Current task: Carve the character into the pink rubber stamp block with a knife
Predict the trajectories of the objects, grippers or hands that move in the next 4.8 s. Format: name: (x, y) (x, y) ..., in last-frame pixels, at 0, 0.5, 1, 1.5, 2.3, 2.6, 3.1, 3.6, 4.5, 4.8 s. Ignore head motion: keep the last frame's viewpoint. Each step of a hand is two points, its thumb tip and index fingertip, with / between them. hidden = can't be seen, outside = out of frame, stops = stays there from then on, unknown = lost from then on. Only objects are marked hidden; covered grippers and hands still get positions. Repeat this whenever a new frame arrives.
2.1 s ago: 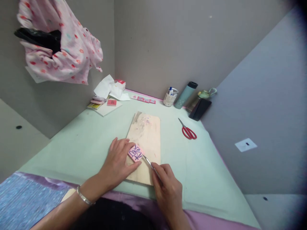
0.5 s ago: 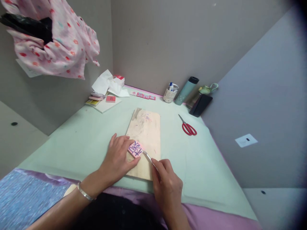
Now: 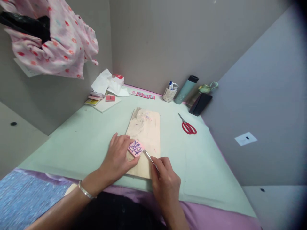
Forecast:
silver craft knife: (153, 162) (153, 162) (153, 162) (154, 162) (155, 161) (156, 160) (155, 159) (154, 160) (152, 157) (152, 156)

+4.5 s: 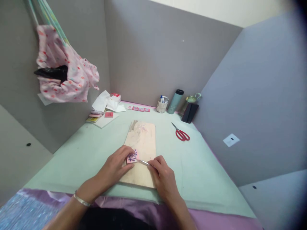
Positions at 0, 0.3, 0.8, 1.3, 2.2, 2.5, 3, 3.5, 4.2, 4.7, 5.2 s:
silver craft knife: (149, 165) (149, 164) (152, 156) (140, 149) (139, 152) (141, 151) (139, 153) (144, 150) (170, 143) (154, 151) (146, 167)
left hand: (132, 161)/(135, 156) (134, 159)/(132, 158) (133, 159)/(132, 158) (132, 159)/(130, 154) (130, 158)/(126, 154) (130, 158)/(127, 154) (132, 158)/(129, 147) (133, 159)/(129, 151) (129, 159)/(126, 153) (131, 163)/(128, 151) (133, 165)/(129, 155)
right hand: (151, 165)/(147, 166) (151, 164)/(147, 166) (155, 159)/(150, 161) (139, 156)/(141, 155) (140, 157)/(141, 158) (141, 155)/(143, 158) (144, 156)/(142, 160) (145, 154)/(146, 159) (160, 146)/(162, 155) (156, 157)/(151, 151) (152, 170)/(146, 166)

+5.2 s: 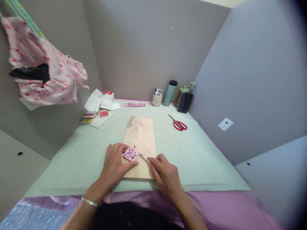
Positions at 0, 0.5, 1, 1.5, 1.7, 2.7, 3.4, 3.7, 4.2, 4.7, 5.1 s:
left hand: (135, 160)/(129, 151) (134, 159)/(129, 151) (132, 157)/(129, 150) (132, 157)/(129, 150) (132, 157)/(129, 150) (132, 157)/(130, 149) (131, 158)/(130, 149) (131, 158)/(130, 149) (129, 157)/(132, 145) stops

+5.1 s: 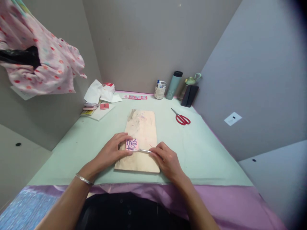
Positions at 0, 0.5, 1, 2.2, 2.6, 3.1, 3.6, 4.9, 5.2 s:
silver craft knife: (150, 152) (149, 151) (150, 151) (146, 154) (147, 155) (146, 154) (148, 154) (149, 147) (153, 145)
right hand: (152, 151)/(148, 152) (152, 151)/(148, 152) (153, 150)/(149, 151) (149, 155)/(144, 153) (150, 156)/(146, 153) (150, 155)/(145, 153) (152, 154)/(147, 153) (154, 151)/(149, 149) (158, 148)/(152, 146)

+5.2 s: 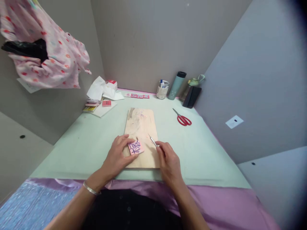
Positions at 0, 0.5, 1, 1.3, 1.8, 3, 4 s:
pink rubber stamp block with purple character: (136, 148) (135, 145) (133, 146) (135, 147) (133, 148) (123, 141) (143, 123)
silver craft knife: (155, 144) (143, 141) (139, 145) (142, 140) (173, 128) (147, 119) (154, 113)
left hand: (135, 152)/(134, 142) (133, 150)/(129, 147) (133, 149)/(128, 148) (134, 150)/(128, 150) (132, 152)/(124, 153) (121, 144)/(113, 146) (140, 126)/(139, 122)
right hand: (159, 147)/(154, 145) (143, 146)/(142, 150) (142, 148)/(140, 148) (144, 146)/(142, 148) (166, 130)/(168, 136) (140, 118)/(137, 123) (152, 111)/(150, 114)

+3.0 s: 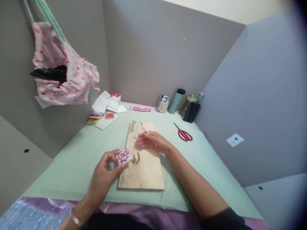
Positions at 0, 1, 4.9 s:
pink rubber stamp block with purple character: (124, 157) (145, 138) (142, 142)
silver craft knife: (149, 134) (156, 123) (149, 135)
left hand: (122, 161)/(114, 162) (141, 141)/(140, 136) (138, 144)/(141, 135)
right hand: (143, 134)/(139, 138) (154, 125)/(152, 129) unknown

